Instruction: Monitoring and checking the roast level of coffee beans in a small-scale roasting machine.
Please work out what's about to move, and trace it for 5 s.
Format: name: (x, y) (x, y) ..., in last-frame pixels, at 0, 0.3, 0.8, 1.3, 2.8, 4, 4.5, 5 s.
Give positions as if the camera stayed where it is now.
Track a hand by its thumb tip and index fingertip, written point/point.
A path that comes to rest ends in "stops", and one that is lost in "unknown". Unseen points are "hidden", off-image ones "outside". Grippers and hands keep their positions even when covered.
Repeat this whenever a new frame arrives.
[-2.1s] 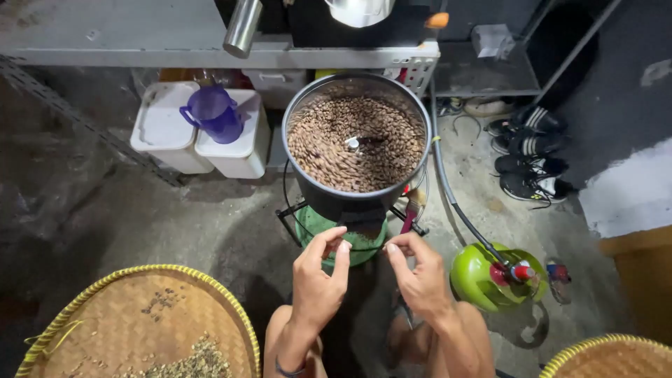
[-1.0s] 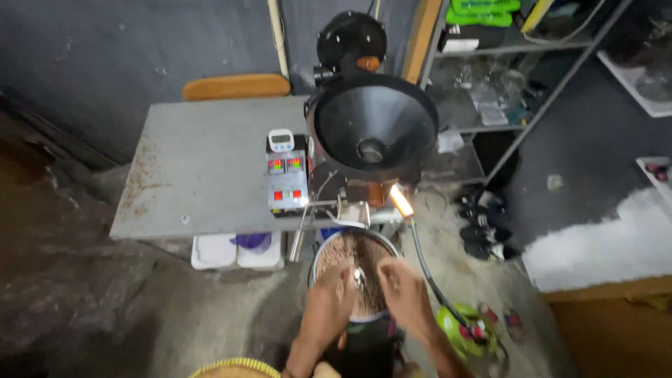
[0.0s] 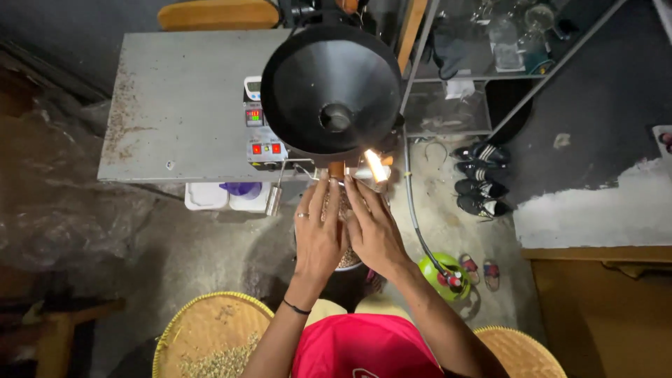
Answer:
wooden-handled bean sampling scoop (trier): (375, 165) (375, 165) (378, 171) (380, 177) (384, 189) (383, 187) (377, 183) (382, 179)
left hand: (339, 210)/(338, 180) (344, 214)/(347, 184) (348, 214)/(356, 191) (343, 212)/(351, 190) (391, 218)/(392, 189) (381, 214)/(378, 184) (374, 208)/(371, 178) (375, 197)/(370, 169)
right hand: (352, 210)/(344, 178) (369, 199)/(370, 195) (392, 168)/(376, 178) (373, 175)/(385, 183) (384, 200)/(394, 190) (380, 196)/(389, 185) (385, 174)/(376, 183) (377, 172)/(380, 172)

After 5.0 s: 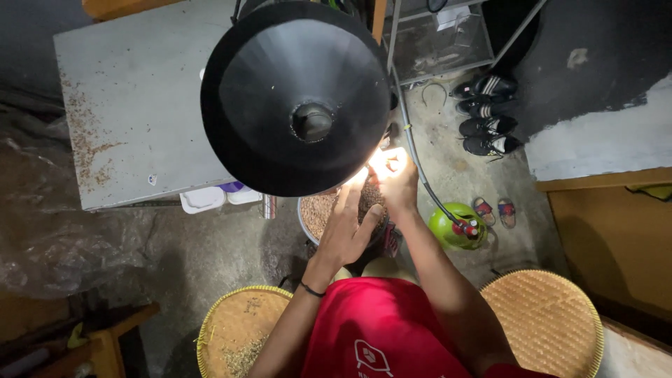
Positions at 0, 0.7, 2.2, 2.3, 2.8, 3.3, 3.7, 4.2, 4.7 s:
wooden-handled bean sampling scoop (trier): (382, 161) (385, 167) (389, 180) (388, 177) (388, 169) (380, 166) (381, 167) (382, 164) (388, 174)
left hand: (379, 206)/(367, 169) (396, 219)/(386, 178) (407, 244)/(397, 198) (406, 237)/(396, 193) (387, 218)/(378, 181) (382, 220)/(373, 183) (375, 205)/(368, 177) (381, 207)/(374, 177) (397, 221)/(394, 189)
right hand: (375, 162)/(378, 162) (379, 185)/(393, 176) (391, 208)/(399, 191) (392, 206)/(398, 190) (386, 183)/(394, 179) (386, 157)/(374, 176) (379, 148)/(383, 169) (376, 174)/(390, 167) (392, 191)/(397, 190)

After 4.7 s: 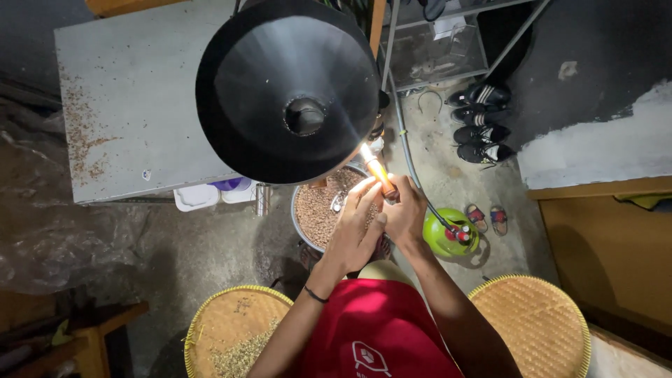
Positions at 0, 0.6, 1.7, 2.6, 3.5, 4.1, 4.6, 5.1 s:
wooden-handled bean sampling scoop (trier): (378, 171) (379, 176) (369, 161) (375, 165) (380, 175) (380, 178) (375, 162) (369, 163)
left hand: (385, 215)/(382, 184) (393, 226)/(387, 193) (361, 207)/(350, 177) (373, 196)/(373, 170) (392, 224)/(388, 192) (388, 227)/(386, 195) (369, 202)/(362, 172) (363, 198)/(351, 175)
right hand: (381, 188)/(386, 187) (383, 195)/(390, 190) (374, 164)/(371, 170) (373, 181)/(382, 177) (385, 195)/(391, 192) (384, 195)/(391, 195) (366, 171)/(380, 169) (374, 152)/(375, 170)

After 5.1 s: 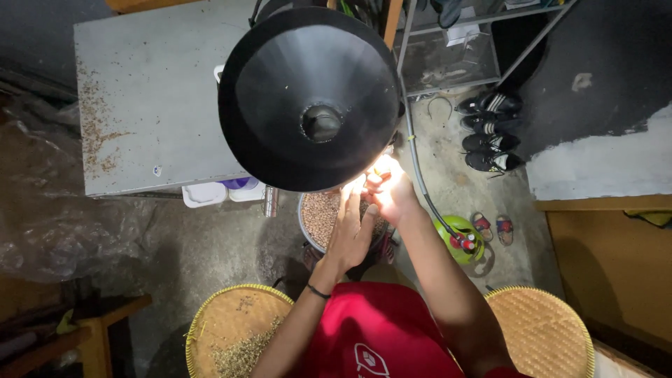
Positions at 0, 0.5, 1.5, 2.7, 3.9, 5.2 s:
wooden-handled bean sampling scoop (trier): (380, 169) (385, 169) (391, 186) (381, 168) (387, 175) (390, 178)
left hand: (375, 205)/(363, 181) (383, 199)/(377, 174) (401, 233)/(397, 200) (377, 202)/(367, 181) (389, 208)/(384, 182) (390, 209)/(387, 183)
right hand: (386, 158)/(386, 177) (377, 179)/(389, 175) (394, 207)/(402, 203) (377, 177)/(378, 164) (384, 196)/(396, 190) (387, 191)/(402, 206)

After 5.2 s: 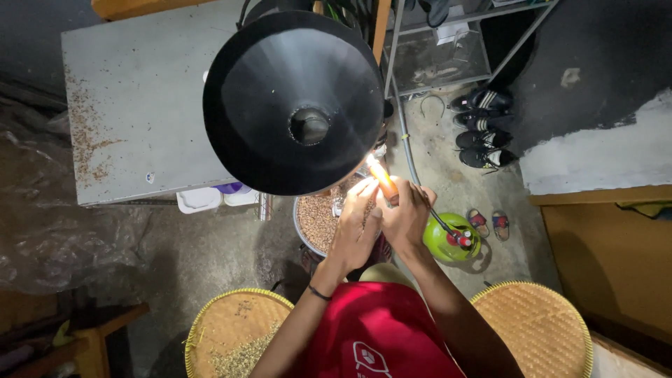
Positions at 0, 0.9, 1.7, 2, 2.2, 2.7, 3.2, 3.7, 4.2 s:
left hand: (381, 208)/(378, 182) (371, 188)/(360, 170) (386, 221)/(382, 191) (388, 227)/(385, 196) (390, 228)/(387, 197) (388, 228)/(386, 200) (388, 227)/(386, 200) (385, 222)/(384, 193) (375, 200)/(360, 179)
right hand: (379, 191)/(394, 205) (372, 178)/(379, 172) (380, 205)/(393, 194) (384, 209)/(394, 195) (386, 210)/(395, 195) (386, 210)/(396, 193) (385, 211)/(395, 191) (386, 200)/(395, 186) (372, 175)/(369, 183)

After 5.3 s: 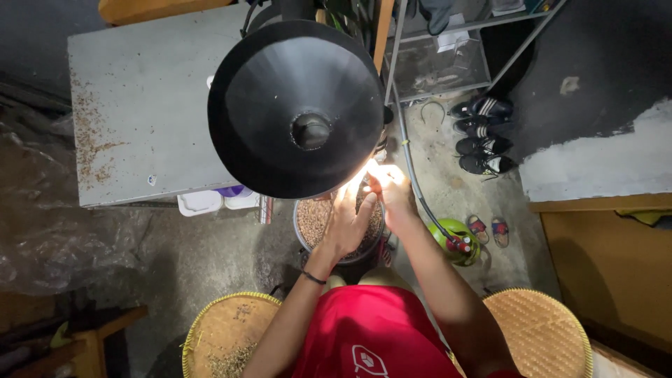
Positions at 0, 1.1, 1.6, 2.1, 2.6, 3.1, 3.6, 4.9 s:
wooden-handled bean sampling scoop (trier): (374, 170) (380, 187) (381, 189) (382, 190) (378, 179) (373, 175) (375, 174) (381, 189)
left hand: (374, 195)/(364, 172) (380, 221)/(379, 195) (384, 227)/(380, 199) (385, 230)/(382, 200) (373, 211)/(372, 186) (373, 201)/(366, 187) (375, 195)/(365, 177) (386, 226)/(381, 197)
right hand: (367, 165)/(369, 171) (375, 209)/(391, 199) (377, 212)/(393, 201) (381, 211)/(394, 201) (374, 192)/(387, 190) (373, 162)/(376, 173) (376, 168)/(369, 179) (376, 212)/(393, 200)

